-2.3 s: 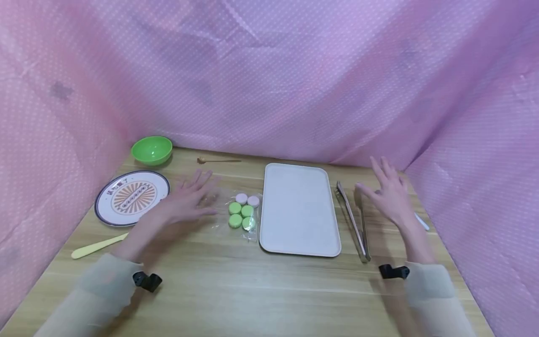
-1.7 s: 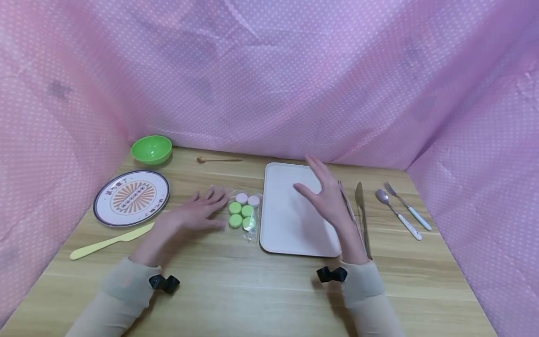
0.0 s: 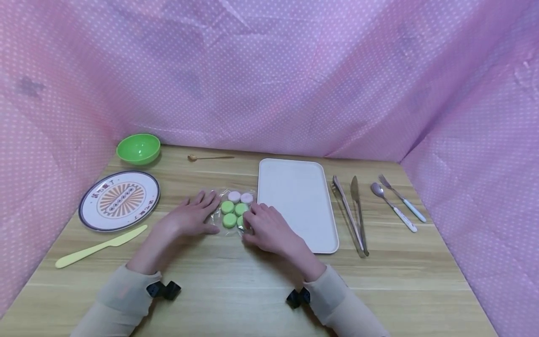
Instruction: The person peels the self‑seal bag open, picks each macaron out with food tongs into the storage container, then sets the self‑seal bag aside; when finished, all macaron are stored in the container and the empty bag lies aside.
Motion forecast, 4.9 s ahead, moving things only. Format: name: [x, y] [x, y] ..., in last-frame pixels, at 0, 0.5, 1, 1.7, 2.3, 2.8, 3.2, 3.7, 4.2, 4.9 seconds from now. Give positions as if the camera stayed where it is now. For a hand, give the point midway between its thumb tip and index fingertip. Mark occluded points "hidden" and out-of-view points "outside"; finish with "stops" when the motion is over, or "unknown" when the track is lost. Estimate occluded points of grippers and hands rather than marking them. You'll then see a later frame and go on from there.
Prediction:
right hand: [244, 234] [250, 230] [257, 228] [251, 220] [255, 220] [249, 216] [256, 215] [253, 213] [253, 209] [250, 206]

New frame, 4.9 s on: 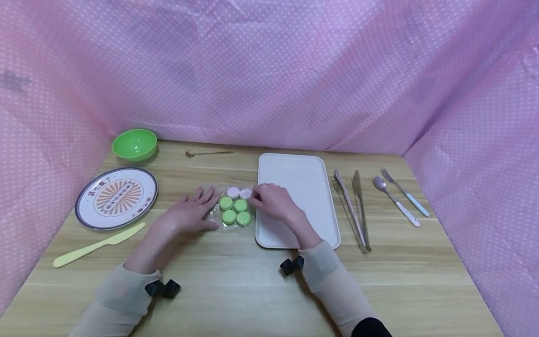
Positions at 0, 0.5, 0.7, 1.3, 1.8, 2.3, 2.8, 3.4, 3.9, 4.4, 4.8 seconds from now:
right hand: [250, 203] [253, 201] [258, 201] [318, 193] [350, 191] [351, 195] stops

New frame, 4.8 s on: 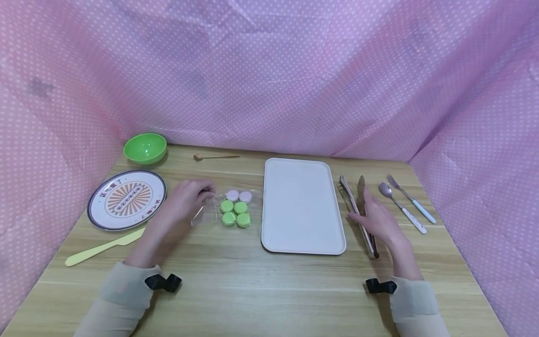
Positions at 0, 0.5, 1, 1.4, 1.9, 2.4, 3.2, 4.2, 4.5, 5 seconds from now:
metal food tongs: [361, 216] [368, 213] [334, 189] [305, 197] [289, 204] [292, 205] [272, 206] [275, 206] [275, 206] [294, 199]
green macaron: [240, 208] [239, 208] [239, 207] [235, 207] [234, 206] [232, 206] [232, 206] [238, 207] [238, 207] [254, 198]
green macaron: [243, 220] [242, 220] [240, 219] [236, 220] stops
left hand: [210, 195] [208, 198] [205, 201] [201, 199] stops
right hand: [358, 201] [365, 198] [327, 186] [296, 201] [278, 209] [279, 210] [264, 211] [270, 213] [270, 213] [284, 202]

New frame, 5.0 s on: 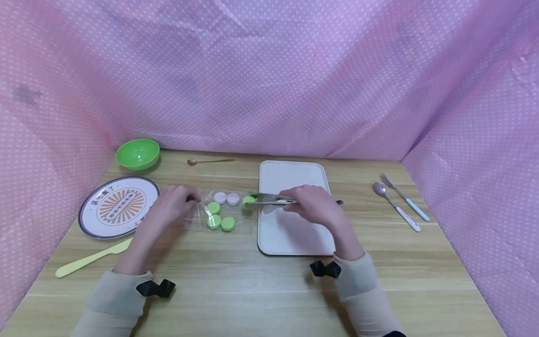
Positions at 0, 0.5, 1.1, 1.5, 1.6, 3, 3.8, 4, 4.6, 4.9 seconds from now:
metal food tongs: [289, 200] [308, 189] [308, 190] [308, 190] [307, 190] [292, 197] [274, 203] [271, 203] stops
green macaron: [248, 201] [273, 182] stops
right hand: [279, 204] [300, 190] [299, 192] [299, 192] [300, 191] [282, 201] [265, 209] stops

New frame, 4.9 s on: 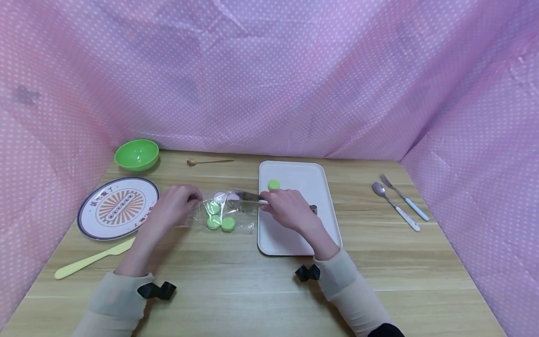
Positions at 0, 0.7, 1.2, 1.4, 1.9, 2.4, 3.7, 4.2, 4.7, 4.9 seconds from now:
metal food tongs: [269, 202] [271, 206] [274, 205] [288, 200] [316, 210] [313, 210] [314, 211] [314, 209] [284, 203] [279, 202]
pink macaron: [233, 198] [235, 205] [238, 203] [250, 198] [276, 204] [274, 206] stops
right hand: [262, 208] [265, 213] [269, 211] [280, 208] [308, 216] [305, 218] [305, 217] [306, 216] [276, 208] [273, 209]

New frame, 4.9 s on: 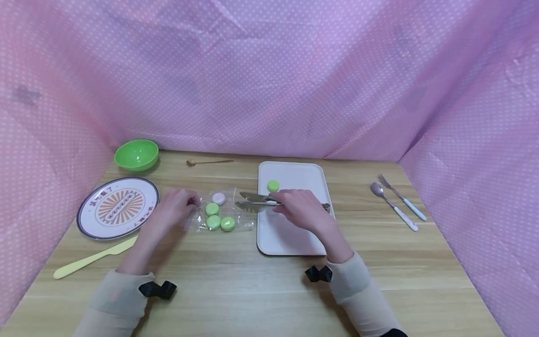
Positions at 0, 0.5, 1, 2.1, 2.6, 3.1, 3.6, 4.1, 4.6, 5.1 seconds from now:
metal food tongs: [279, 202] [278, 205] [272, 214] [272, 213] [275, 212] [324, 193] stops
green macaron: [227, 224] [227, 224] [227, 225] [232, 217] [235, 214] [287, 186] [292, 186] stops
right hand: [272, 209] [270, 211] [264, 223] [265, 220] [267, 218] [315, 195] [320, 195] stops

